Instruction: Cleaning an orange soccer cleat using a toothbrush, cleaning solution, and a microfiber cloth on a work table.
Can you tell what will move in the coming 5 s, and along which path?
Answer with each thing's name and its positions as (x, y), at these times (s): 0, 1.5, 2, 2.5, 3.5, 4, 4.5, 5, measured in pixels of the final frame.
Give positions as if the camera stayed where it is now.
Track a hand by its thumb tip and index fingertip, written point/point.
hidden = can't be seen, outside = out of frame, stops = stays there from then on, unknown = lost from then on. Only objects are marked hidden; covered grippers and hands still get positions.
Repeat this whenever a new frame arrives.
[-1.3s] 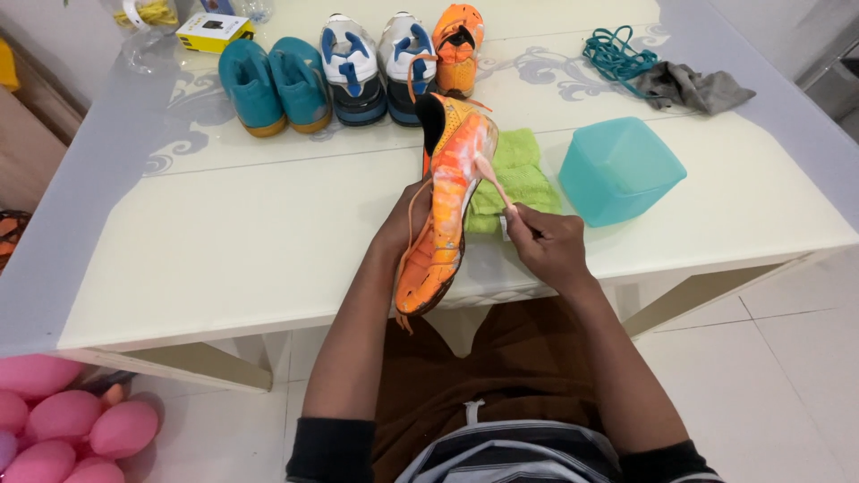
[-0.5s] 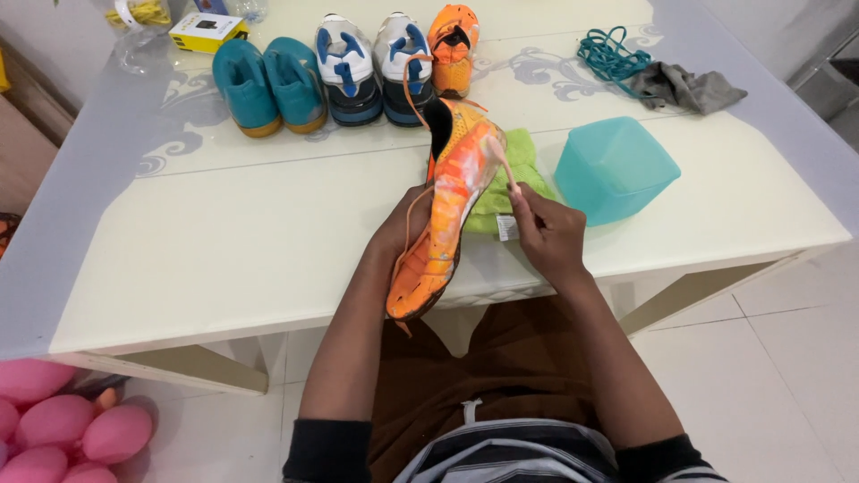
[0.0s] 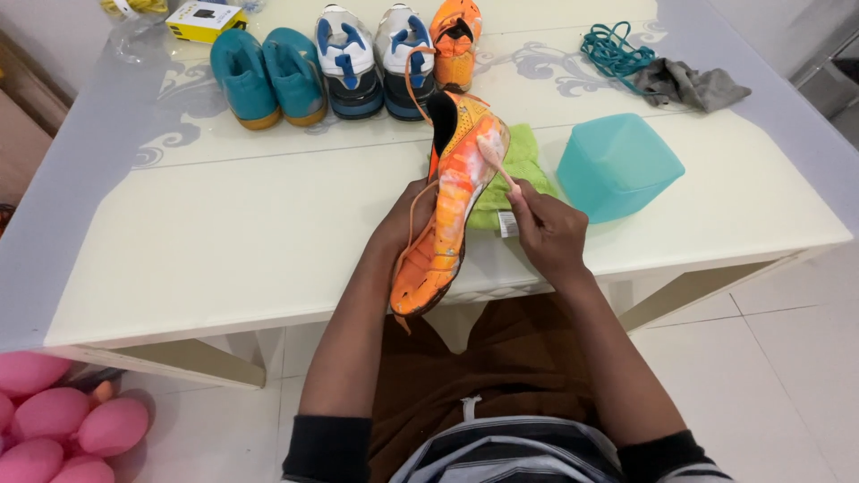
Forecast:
orange soccer cleat: (450, 204) (454, 204) (434, 205) (347, 237) (449, 200) stops
pink toothbrush: (507, 177) (497, 202) (565, 185) (527, 152) (666, 162) stops
green microfiber cloth: (519, 174) (519, 174) (519, 174) (519, 174) (507, 170) (516, 144) (517, 83) (481, 113)
left hand: (444, 184)/(466, 188) (446, 169)/(470, 185) (415, 174)/(438, 185) (334, 224)/(348, 218) (435, 172)/(458, 179) (438, 173)/(464, 181) (440, 158)/(474, 170) (448, 144)/(465, 166)
right hand: (515, 196)/(514, 183) (502, 224)/(510, 241) (573, 225)/(577, 208) (562, 146)/(547, 152) (481, 238)/(490, 161) (504, 150)/(508, 133) (523, 114)/(526, 94) (497, 154)/(498, 86)

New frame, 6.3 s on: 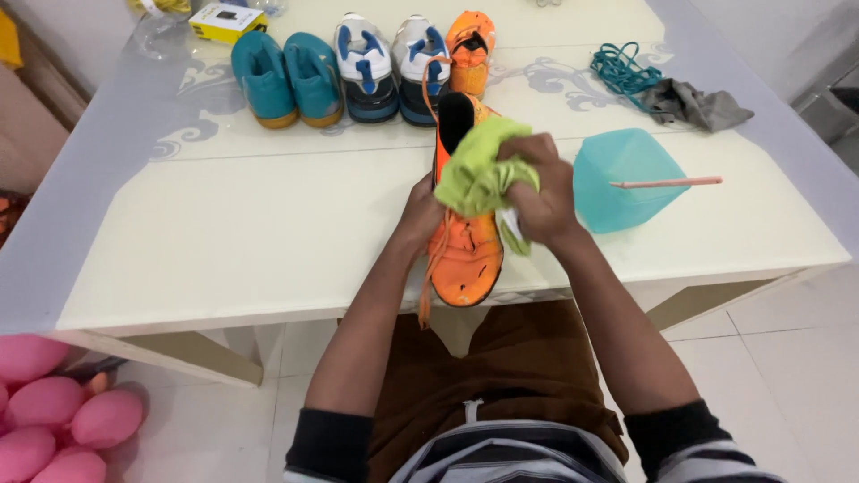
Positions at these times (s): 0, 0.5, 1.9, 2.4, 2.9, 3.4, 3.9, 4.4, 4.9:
orange soccer cleat: (464, 225) (466, 199) (457, 209) (463, 185) (462, 198) (476, 201) (477, 147) (429, 234) (458, 189)
green microfiber cloth: (486, 172) (545, 272) (491, 157) (478, 253) (535, 188) (592, 188) stops
left hand: (464, 171)/(470, 175) (458, 159)/(468, 175) (446, 164)/(473, 175) (450, 169)/(466, 180) (438, 158)/(463, 161) (465, 178)/(470, 175) (445, 183)/(439, 151) (386, 244)/(402, 201) (298, 139)/(346, 146)
right hand: (512, 187)/(499, 160) (545, 257)/(516, 244) (507, 177)/(502, 162) (498, 268)/(486, 252) (512, 233)/(531, 201) (482, 219)/(509, 162) (471, 218)/(479, 195) (582, 179)/(538, 150) (532, 238)/(499, 225)

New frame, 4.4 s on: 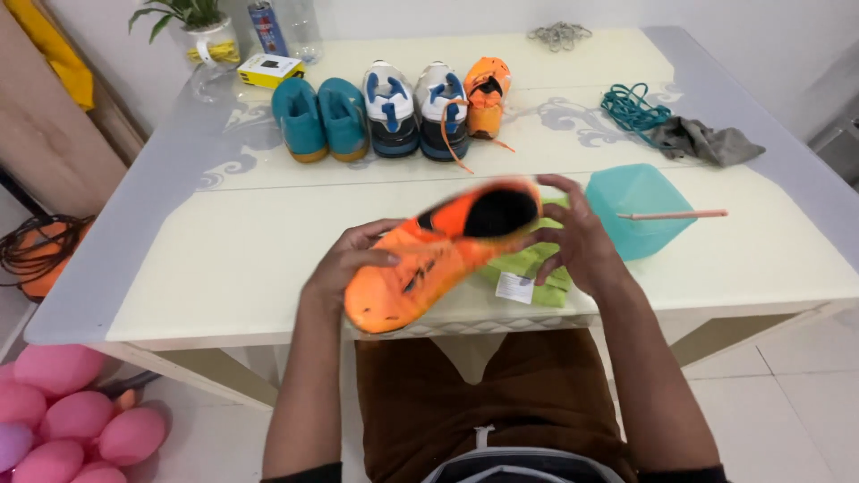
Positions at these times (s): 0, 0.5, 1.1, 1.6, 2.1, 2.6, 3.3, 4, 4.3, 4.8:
orange soccer cleat: (436, 252) (456, 214) (560, 109) (613, 86) (560, 115) stops
orange soccer cleat: (486, 97) (486, 97) (486, 97) (486, 97) (547, 71) (550, 112) (483, 212) (443, 209) (435, 218) (430, 218)
pink toothbrush: (674, 215) (674, 215) (674, 215) (674, 215) (674, 215) (674, 215) (674, 215) (674, 215) (627, 210) (643, 200)
left hand: (399, 264)/(414, 224) (322, 168)/(364, 174) (366, 217)/(375, 215) (372, 207)/(384, 210) (371, 255)/(384, 260) (371, 243)/(383, 248) (487, 254)/(467, 215) (437, 231)/(450, 201) (424, 233)/(435, 213) (435, 229)/(431, 198)
right hand: (579, 204)/(541, 178) (537, 260)/(505, 247) (578, 109)/(552, 123) (586, 115)/(595, 126) (527, 99)/(549, 87) (526, 133)/(533, 119) (503, 328)/(490, 324) (641, 195)/(639, 190) (633, 216)/(631, 211) (660, 205)/(662, 205)

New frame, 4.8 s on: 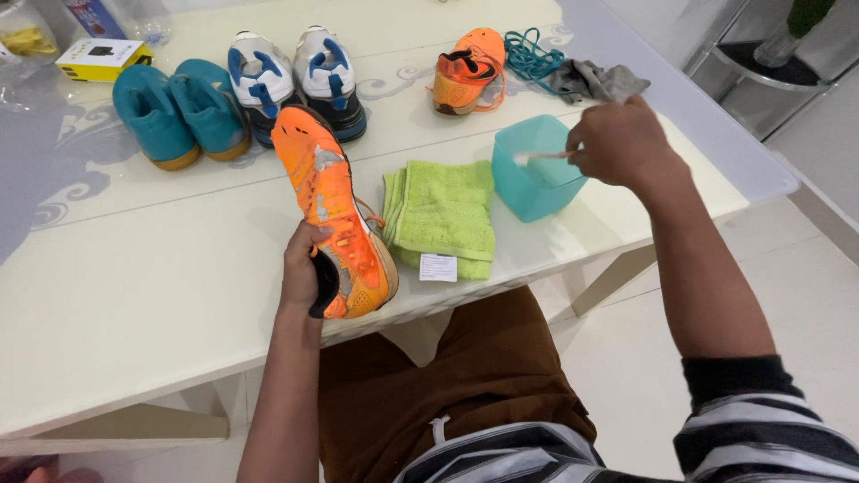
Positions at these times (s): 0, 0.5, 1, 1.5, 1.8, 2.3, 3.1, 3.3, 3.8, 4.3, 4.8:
orange soccer cleat: (333, 215) (340, 208) (356, 210) (367, 201) (362, 201) (358, 206) (368, 211) stops
pink toothbrush: (557, 156) (448, 198) (325, 271) (328, 310) (339, 321) (341, 290) (344, 251) (346, 273) (351, 256) (356, 255) (340, 287)
left hand: (344, 225)/(336, 189) (334, 225)/(350, 199) (351, 213)/(379, 210) (360, 210)/(388, 199) (360, 210)/(391, 194) (358, 222)/(393, 200) (359, 221)/(390, 211) (360, 224)/(393, 209) (360, 225)/(387, 218) (361, 224)/(390, 218) (358, 206)/(391, 210)
right hand: (575, 157)/(576, 157) (507, 202)/(510, 192) (433, 223)/(426, 217) (434, 247)/(428, 246) (432, 257)/(427, 256) (435, 241)/(428, 240) (439, 212)/(437, 203) (435, 228)/(432, 222) (438, 218)/(433, 206) (437, 216)/(434, 217) (429, 236)/(430, 239)

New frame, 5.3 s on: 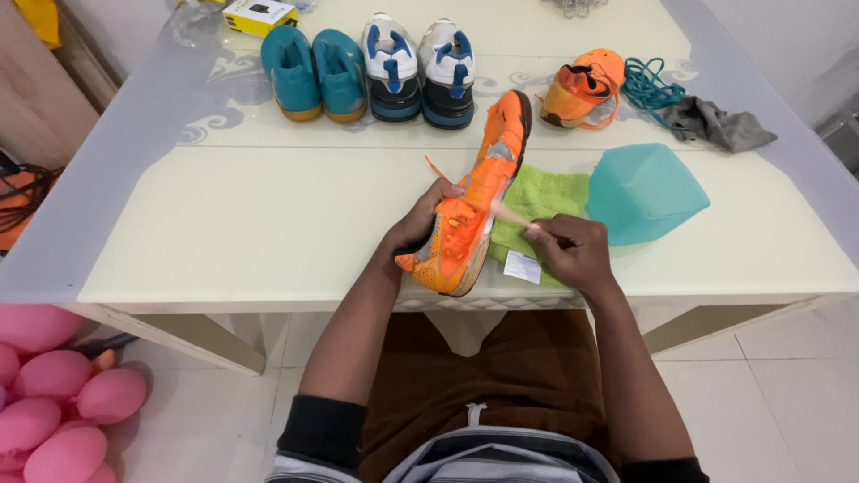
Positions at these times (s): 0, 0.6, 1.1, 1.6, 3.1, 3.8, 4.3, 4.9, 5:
pink toothbrush: (523, 223) (526, 222) (514, 246) (515, 253) (519, 232) (520, 225) (530, 195) (520, 217) (526, 202)
right hand: (527, 227)/(527, 230) (527, 229)/(528, 229) (521, 247)/(521, 252) (519, 253)/(518, 252) (523, 238)/(522, 237) (525, 233)/(526, 234) (536, 208)/(535, 210) (523, 222)/(526, 222) (529, 214)/(529, 214)

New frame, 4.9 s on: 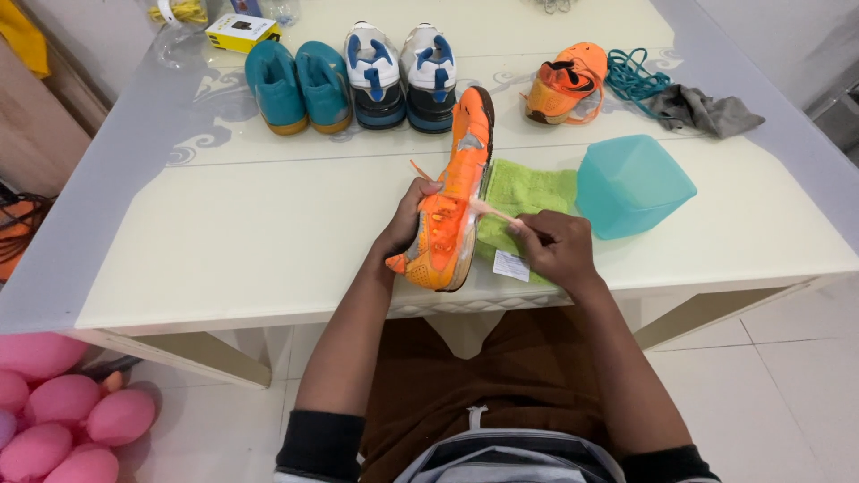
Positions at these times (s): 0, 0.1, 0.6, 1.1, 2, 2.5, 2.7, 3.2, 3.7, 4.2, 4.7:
pink toothbrush: (506, 217) (511, 203) (512, 202) (504, 215) (512, 200) (509, 204) (503, 222) (502, 218) (500, 224) stops

